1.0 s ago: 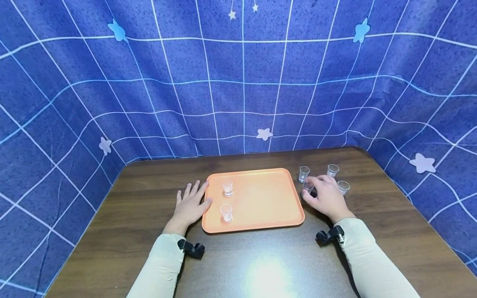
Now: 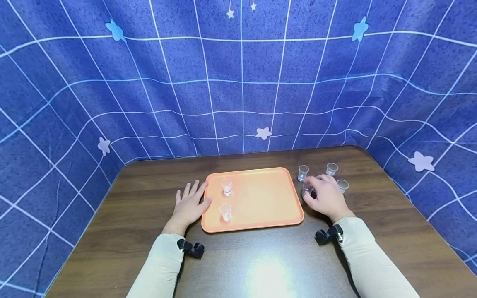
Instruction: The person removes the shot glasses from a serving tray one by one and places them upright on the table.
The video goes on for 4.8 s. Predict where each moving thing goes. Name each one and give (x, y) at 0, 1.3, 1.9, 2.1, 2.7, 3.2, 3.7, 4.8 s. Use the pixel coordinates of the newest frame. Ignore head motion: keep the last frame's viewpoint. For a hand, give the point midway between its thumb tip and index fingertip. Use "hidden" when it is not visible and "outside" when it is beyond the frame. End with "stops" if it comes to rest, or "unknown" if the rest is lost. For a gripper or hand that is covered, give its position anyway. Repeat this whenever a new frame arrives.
clear shot glass: (227, 188) (227, 188) (227, 188) (227, 188) (227, 188) (227, 187) (229, 187) (260, 192)
right hand: (301, 187) (268, 181) (238, 183) (232, 183) (221, 183) (220, 185) (222, 185) (252, 190)

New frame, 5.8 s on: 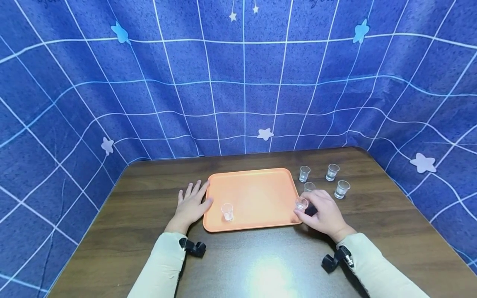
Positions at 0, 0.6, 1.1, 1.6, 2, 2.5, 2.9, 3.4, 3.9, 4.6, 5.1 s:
clear shot glass: (302, 205) (321, 208) (332, 209) (346, 209) (351, 209) stops
right hand: (292, 204) (312, 206) (325, 209) (339, 209) (343, 211) (344, 209) (347, 201) (332, 180) (293, 177) (248, 186) (230, 196)

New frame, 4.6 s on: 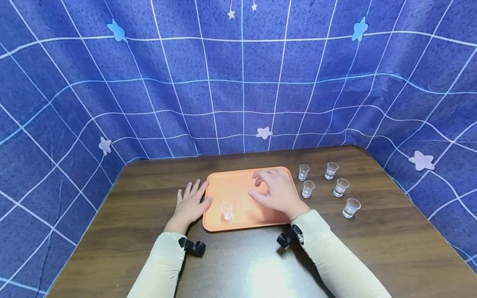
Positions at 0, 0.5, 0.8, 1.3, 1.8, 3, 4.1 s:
clear shot glass: (227, 211) (227, 211) (227, 211) (227, 210) (228, 209) (249, 204) (299, 205)
right hand: (247, 185) (229, 195) (224, 200) (219, 207) (219, 209) (241, 205) (292, 203)

